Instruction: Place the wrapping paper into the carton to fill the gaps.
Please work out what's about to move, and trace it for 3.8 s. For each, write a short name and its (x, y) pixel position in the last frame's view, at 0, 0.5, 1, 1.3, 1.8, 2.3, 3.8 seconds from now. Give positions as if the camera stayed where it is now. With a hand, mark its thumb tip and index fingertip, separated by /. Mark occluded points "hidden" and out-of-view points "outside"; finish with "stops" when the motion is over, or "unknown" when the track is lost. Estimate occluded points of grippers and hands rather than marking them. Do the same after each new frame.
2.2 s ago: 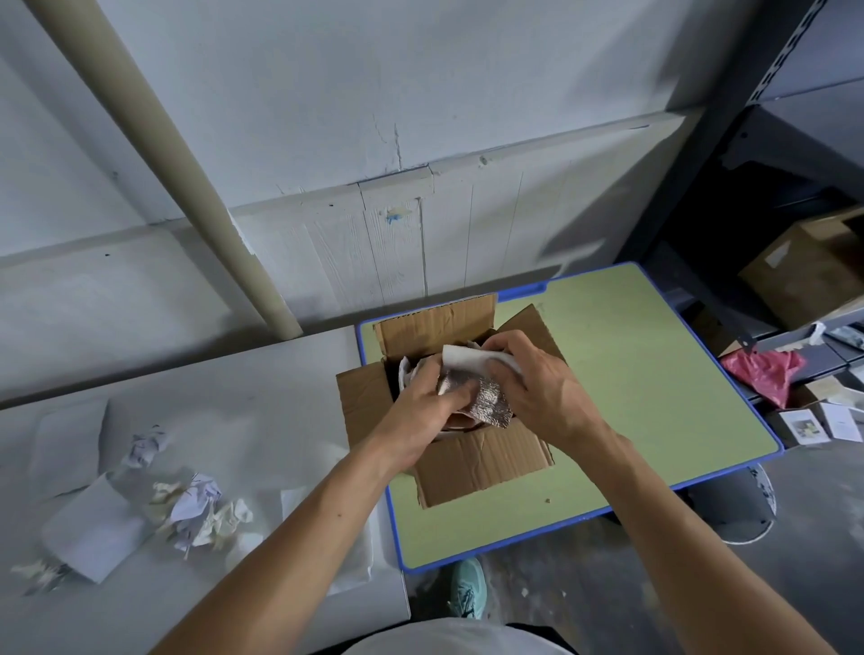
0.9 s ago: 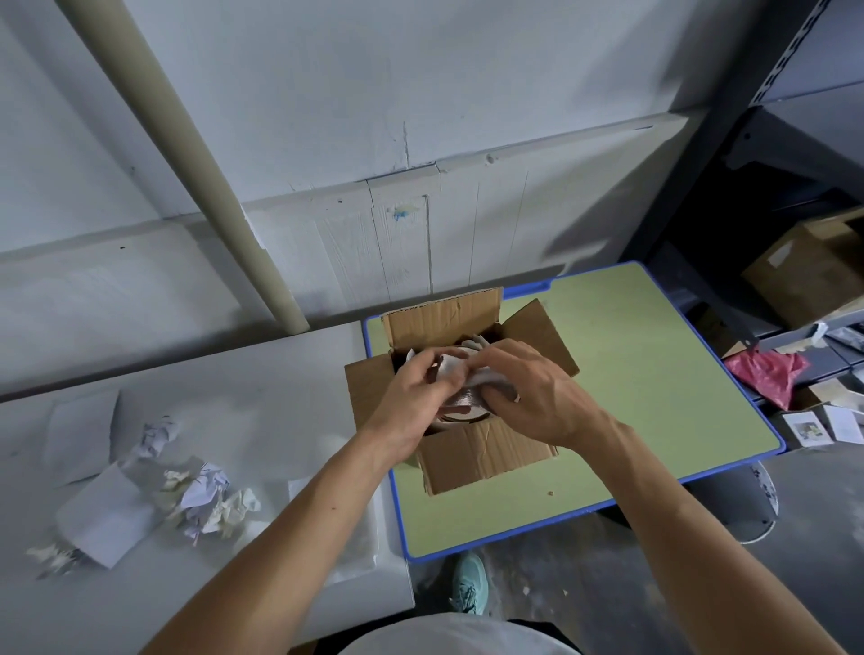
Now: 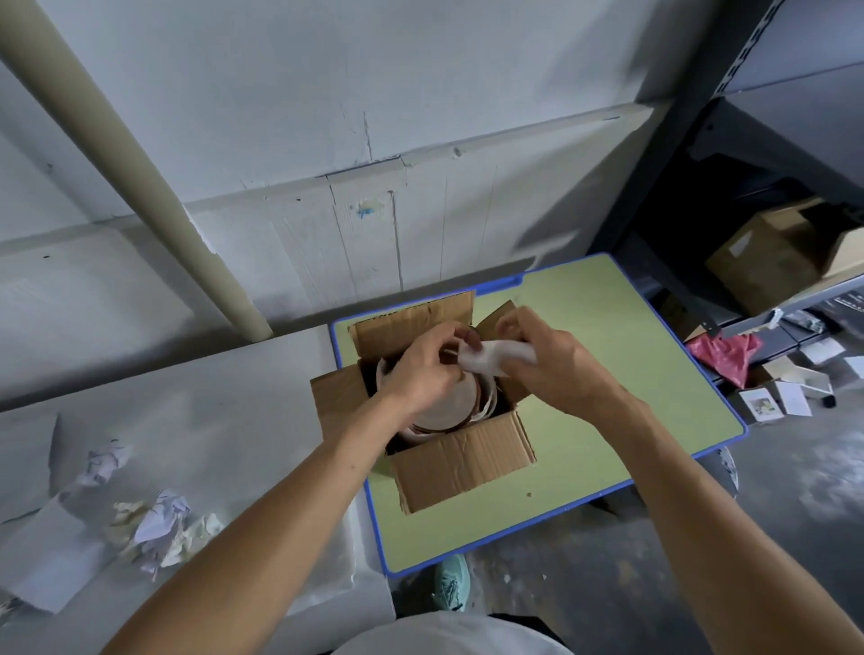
white foam wrap with silver foil side: (493, 357) (497, 335) (473, 345) (468, 348) (469, 360) (471, 372) (485, 345)
left hand: (458, 372)/(478, 346) (469, 362)/(482, 348) (461, 365)/(478, 359) (464, 355)/(473, 351) (462, 363)/(473, 350) (462, 370)/(464, 361) (463, 368)/(479, 360)
right hand: (507, 358)/(503, 333) (518, 334)/(503, 321) (486, 354)/(484, 342) (473, 350)/(468, 348) (479, 369)/(483, 371) (468, 361)/(492, 374) (488, 335)/(486, 339)

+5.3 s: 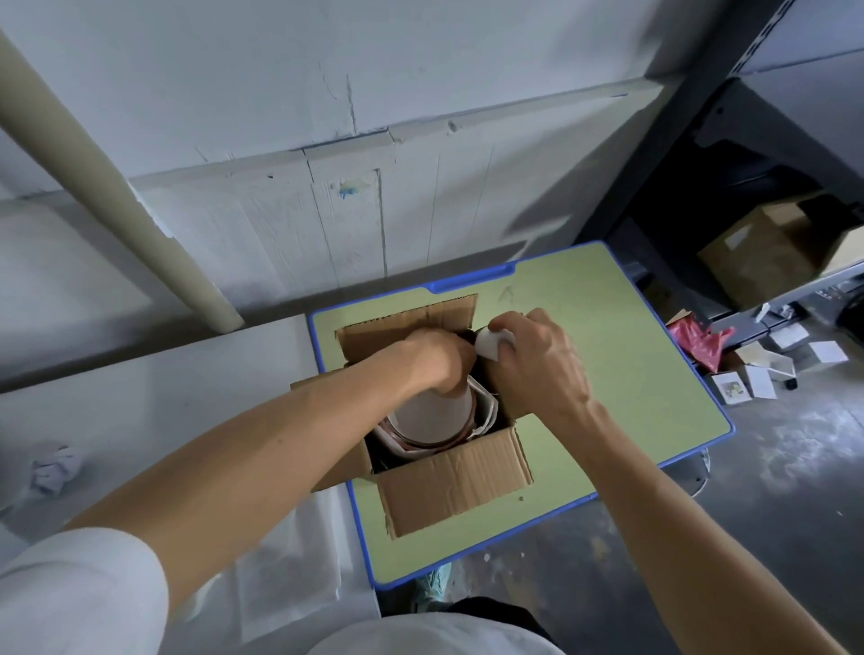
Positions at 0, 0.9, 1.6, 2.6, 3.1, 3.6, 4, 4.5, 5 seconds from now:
left hand: (451, 372)/(451, 373) (431, 354)/(441, 359) (423, 361)/(446, 356) (420, 362)/(449, 354) (424, 365)/(455, 351) (427, 367)/(450, 355) (421, 371)/(443, 354) (422, 368)/(427, 347) (366, 396)/(366, 375)
right hand: (508, 337)/(494, 326) (478, 384)/(468, 364) (465, 347)/(461, 338) (467, 349)/(454, 338) (468, 350)/(456, 335) (460, 367)/(444, 354) (459, 367)/(445, 355) (467, 352)/(452, 351) (406, 387)/(374, 373)

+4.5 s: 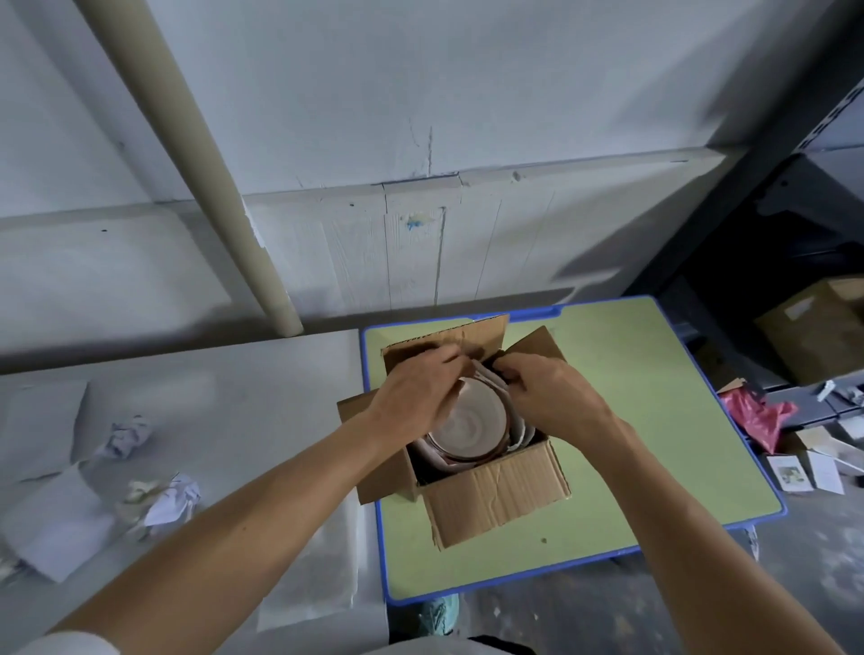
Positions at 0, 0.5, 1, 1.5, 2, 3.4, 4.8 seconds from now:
white wrapping sheet: (57, 524) (57, 524) (57, 524) (57, 524) (84, 525) (225, 453) (463, 425)
left hand: (464, 389)/(471, 370) (410, 405)/(413, 387) (181, 518)/(184, 490) (45, 557)/(14, 506) (92, 533)/(55, 475) (202, 471)/(219, 435) (447, 431)/(446, 409)
right hand: (509, 380)/(494, 377) (449, 403)/(421, 385) (245, 486)/(218, 467) (135, 522)/(113, 502) (107, 499)/(87, 479) (218, 473)/(206, 424) (458, 449)/(459, 414)

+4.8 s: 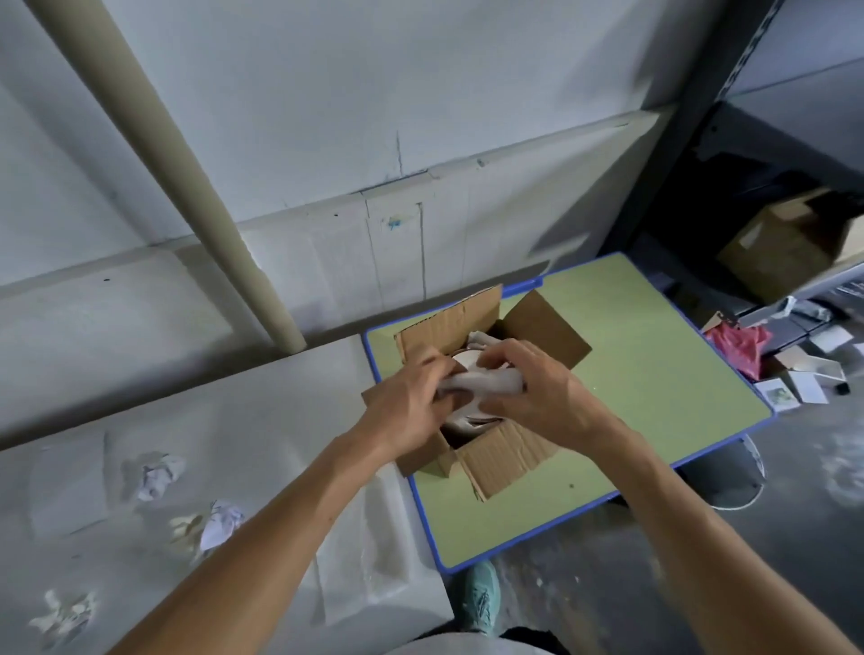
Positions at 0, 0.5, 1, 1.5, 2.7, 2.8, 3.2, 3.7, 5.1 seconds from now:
white wrapping sheet: (482, 384) (541, 364) (553, 347) (574, 351) (558, 353) (557, 357) (539, 376) hidden hidden
left hand: (468, 392)/(463, 375) (525, 375)/(520, 360) (538, 352)/(528, 339) (532, 369)/(530, 343) (526, 387)/(530, 395) (525, 392)/(537, 395) (532, 401)/(532, 395) (530, 405)/(534, 397) (527, 431)/(536, 390)
right hand: (483, 404)/(477, 371) (544, 372)/(544, 354) (553, 358)/(551, 343) (583, 351)/(577, 336) (566, 361)/(562, 345) (568, 363)/(564, 350) (546, 363)/(547, 363) (530, 376)/(518, 365) (531, 379)/(526, 375)

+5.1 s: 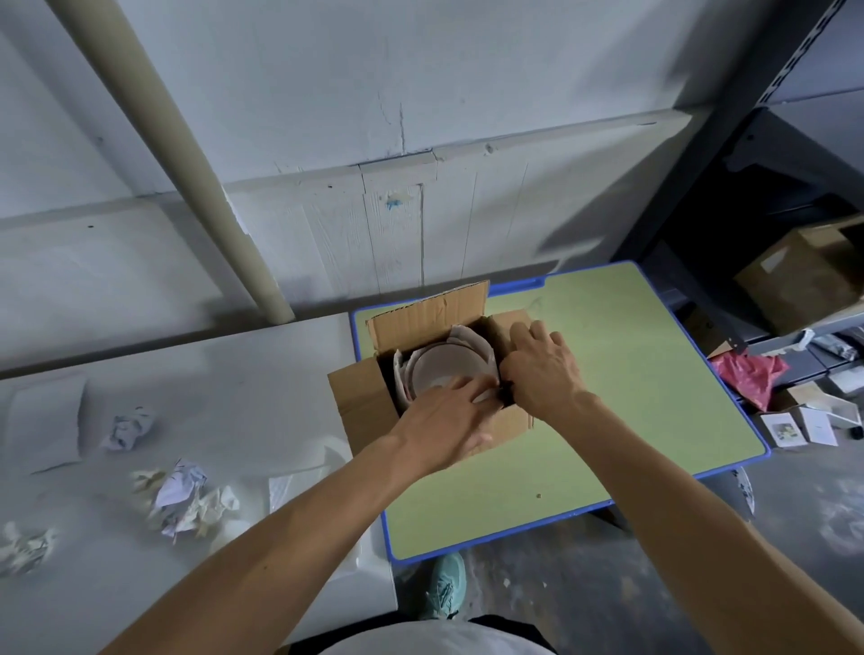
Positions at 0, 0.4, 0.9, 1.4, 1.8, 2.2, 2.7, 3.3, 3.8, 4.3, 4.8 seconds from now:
white wrapping sheet: (46, 424) (46, 424) (46, 424) (46, 424) (46, 424) (54, 405) (73, 397) (252, 367) (383, 346) (437, 383) (406, 409)
left hand: (493, 434)/(509, 393) (491, 426)/(499, 389) (303, 411)/(312, 390) (87, 481)/(89, 446) (28, 476)/(5, 446) (72, 452)/(36, 409) (51, 423)/(32, 402) (234, 382)/(198, 320) (361, 365)/(350, 335) (422, 376)/(410, 339) (382, 361)/(396, 343)
right hand: (507, 381)/(504, 376) (501, 354)/(487, 358) (315, 387)/(309, 384) (141, 454)/(128, 429) (77, 452)/(78, 420) (73, 434)/(85, 408) (46, 393)/(65, 373) (277, 381)/(265, 370) (394, 341)/(400, 302) (442, 349)/(456, 354) (415, 352)/(407, 344)

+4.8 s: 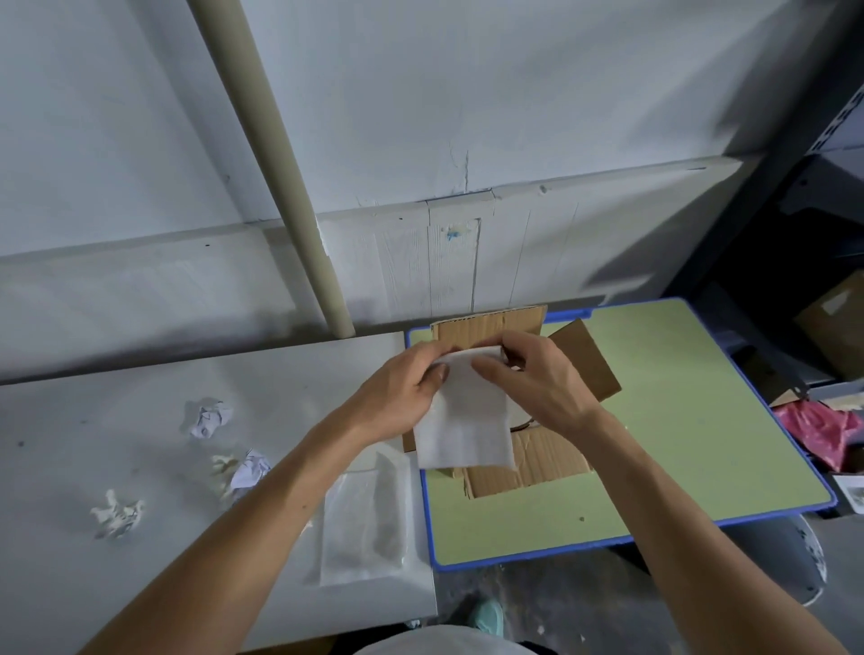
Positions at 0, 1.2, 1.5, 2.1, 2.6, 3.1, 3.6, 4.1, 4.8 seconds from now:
white wrapping sheet: (463, 409) (431, 381) (461, 383) (562, 357) (598, 369) (571, 384) (572, 381) (575, 383) (574, 400)
left hand: (447, 362)/(458, 349) (418, 393)/(409, 391) (447, 405)/(457, 360) (546, 369)/(544, 356) (552, 397)/(559, 394) (564, 431)/(531, 425) (562, 445)/(525, 428) (577, 456)/(530, 427) (563, 415)/(541, 415)
right hand: (477, 355)/(470, 349) (426, 391)/(428, 372) (460, 369)/(463, 362) (558, 361)/(571, 349) (614, 363)/(590, 354) (600, 388)/(587, 387) (594, 380)/(584, 377) (595, 378)/(583, 374) (593, 389)/(572, 390)

